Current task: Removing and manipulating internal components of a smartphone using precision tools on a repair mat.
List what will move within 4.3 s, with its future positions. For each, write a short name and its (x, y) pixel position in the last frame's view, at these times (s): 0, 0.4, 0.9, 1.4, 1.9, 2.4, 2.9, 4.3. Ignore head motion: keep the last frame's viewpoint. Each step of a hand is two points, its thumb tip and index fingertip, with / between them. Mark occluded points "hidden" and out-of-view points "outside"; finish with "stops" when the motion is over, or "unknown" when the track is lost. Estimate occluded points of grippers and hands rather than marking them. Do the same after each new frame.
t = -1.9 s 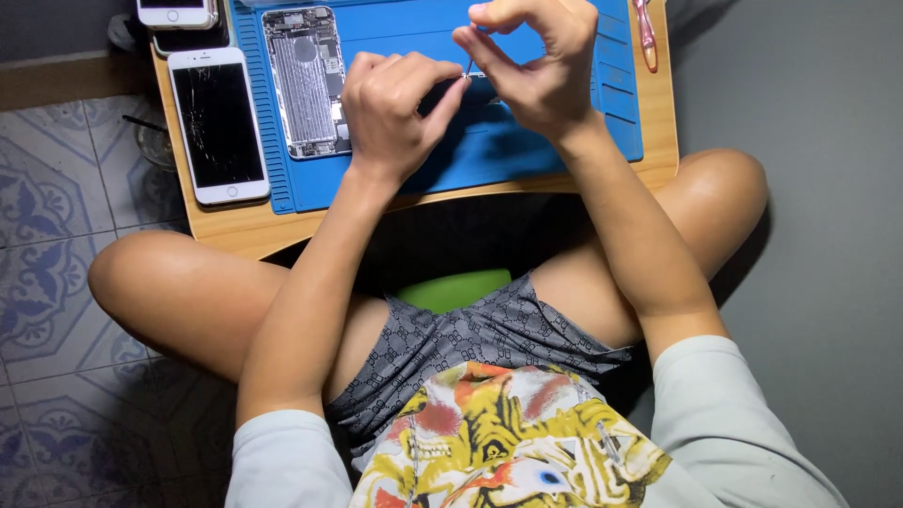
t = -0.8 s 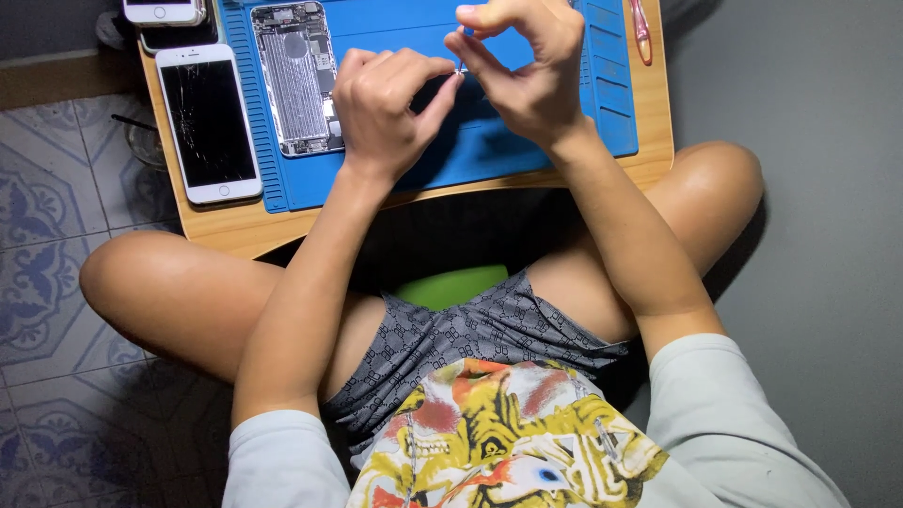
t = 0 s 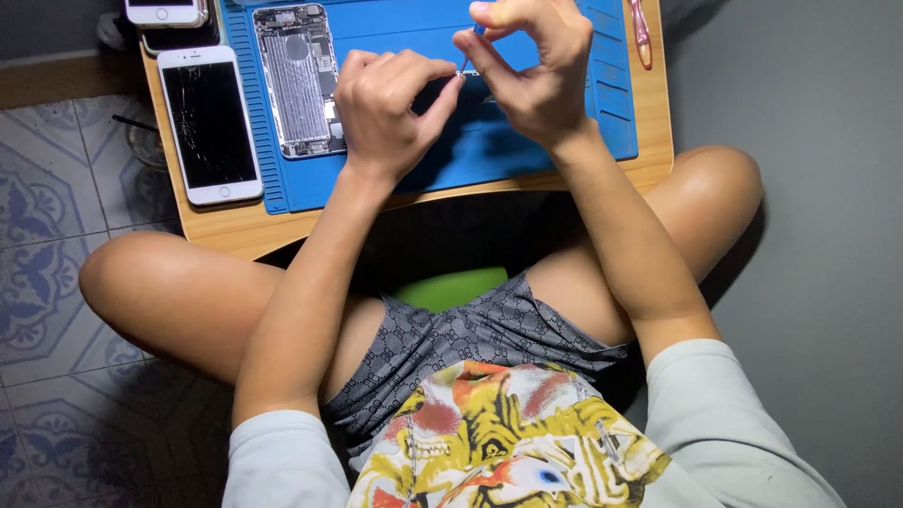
small blue screwdriver: (476, 35) (476, 35) (472, 33) (478, 35) (477, 32) (475, 31) outside hidden
right hand: (455, 36)/(471, 14) (457, 36)/(474, 13) (455, 43)/(471, 11) (456, 45)/(477, 12) (461, 52)/(479, 6) (461, 50)/(477, 6) (523, 19)/outside (488, 73)/(484, 69)

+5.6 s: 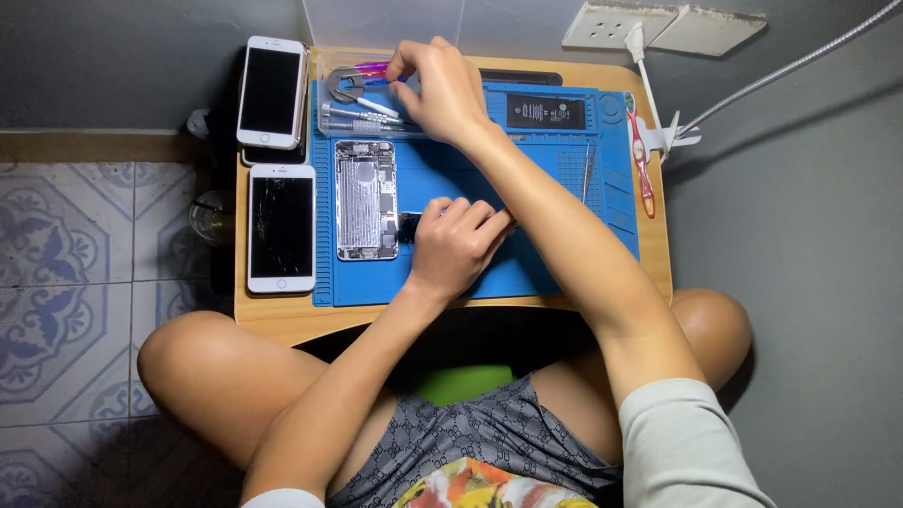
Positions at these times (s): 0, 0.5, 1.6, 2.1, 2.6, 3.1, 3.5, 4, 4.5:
phone screen assembly: (449, 224) (460, 225) (464, 220) stops
metal tweezers: (587, 172) hidden (609, 141) (618, 114) (601, 107) (603, 106) (588, 140) (581, 145) (563, 157)
right hand: (398, 83)/(396, 77) (465, 96)/(460, 89) (596, 156)/(596, 146) (601, 121)/(602, 118) (592, 119)/(593, 119) (592, 117)/(592, 118) (571, 144)/(572, 143) (562, 150)/(562, 149) (547, 158)/(548, 154)

